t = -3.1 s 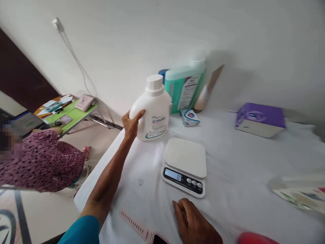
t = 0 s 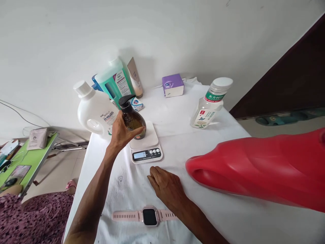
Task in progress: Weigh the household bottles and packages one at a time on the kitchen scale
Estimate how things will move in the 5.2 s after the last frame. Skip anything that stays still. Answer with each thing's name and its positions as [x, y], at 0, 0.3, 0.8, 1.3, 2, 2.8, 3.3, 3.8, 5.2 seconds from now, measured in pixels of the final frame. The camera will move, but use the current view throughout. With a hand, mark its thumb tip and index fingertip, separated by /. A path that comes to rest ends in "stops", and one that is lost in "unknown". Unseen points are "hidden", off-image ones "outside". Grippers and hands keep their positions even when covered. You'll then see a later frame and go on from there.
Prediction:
dark pump bottle: [134, 121] [132, 121] [132, 123] [132, 123] [132, 123] [127, 95] [125, 96] [123, 96] [121, 95]
clear bottle with white cap and green label: [209, 106] [209, 106] [209, 106] [209, 106] [209, 106] [209, 106] [209, 106] [209, 106] [149, 102]
left hand: [142, 127]/[129, 116] [141, 127]/[128, 118] [110, 126]/[119, 125] [117, 136]/[121, 140] [124, 136]/[115, 125] [133, 100]/[123, 92] [130, 99]/[119, 94] [126, 93]/[109, 84] [161, 112]/[148, 102]
right hand: [152, 175]/[152, 180] [152, 181]/[151, 183] [133, 177]/[138, 180] [137, 180]/[139, 181] [144, 175]/[146, 179] stops

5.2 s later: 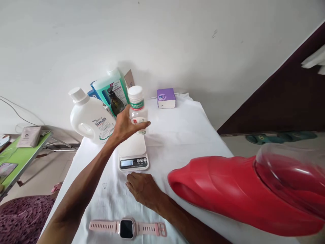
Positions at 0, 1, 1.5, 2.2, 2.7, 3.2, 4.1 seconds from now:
clear bottle with white cap and green label: [138, 113] [122, 127] [122, 128] [122, 128] [122, 128] [122, 125] [122, 109]
left hand: [148, 123]/[138, 112] [131, 135]/[121, 126] [104, 143]/[107, 151] [105, 143]/[108, 150] [123, 148]/[109, 128] [129, 130]/[121, 122] [128, 112]/[119, 105]

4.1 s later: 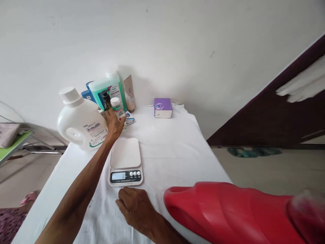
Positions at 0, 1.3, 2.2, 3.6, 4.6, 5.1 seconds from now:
purple tissue pack: [163, 108] [165, 101] [125, 152] [124, 153] [139, 114] [145, 107]
left hand: [125, 118]/[116, 109] [167, 107]/[154, 99] [121, 175]/[115, 135] [111, 171]/[95, 145] [128, 108]/[135, 114] [150, 109]/[141, 101]

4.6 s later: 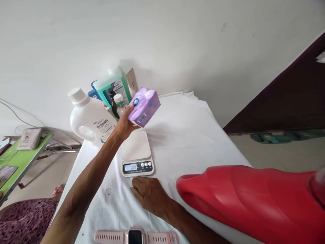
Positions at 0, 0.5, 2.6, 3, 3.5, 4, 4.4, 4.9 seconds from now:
purple tissue pack: [145, 107] [151, 100] [140, 107] stops
red detergent jug with clear cap: [256, 202] [256, 202] [176, 130] [123, 123] [124, 128] [127, 123] stops
left hand: [133, 102]/[140, 108] [156, 101]/[146, 94] [172, 163]/[153, 155] [114, 137]/[100, 145] [115, 137]/[106, 141] [109, 132]/[106, 139] [97, 139]/[110, 145] [105, 140]/[110, 151]
right hand: [135, 188]/[137, 193] [133, 189]/[136, 193] [130, 186]/[132, 185] [133, 188]/[135, 190] [133, 188]/[136, 191] stops

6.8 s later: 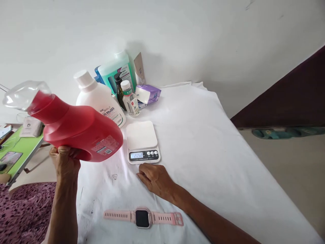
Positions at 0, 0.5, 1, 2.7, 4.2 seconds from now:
purple tissue pack: [148, 95] [148, 95] [148, 95] hidden [143, 130]
right hand: [140, 173]/[143, 178] [141, 172]/[144, 179] [142, 180]/[145, 185] unknown

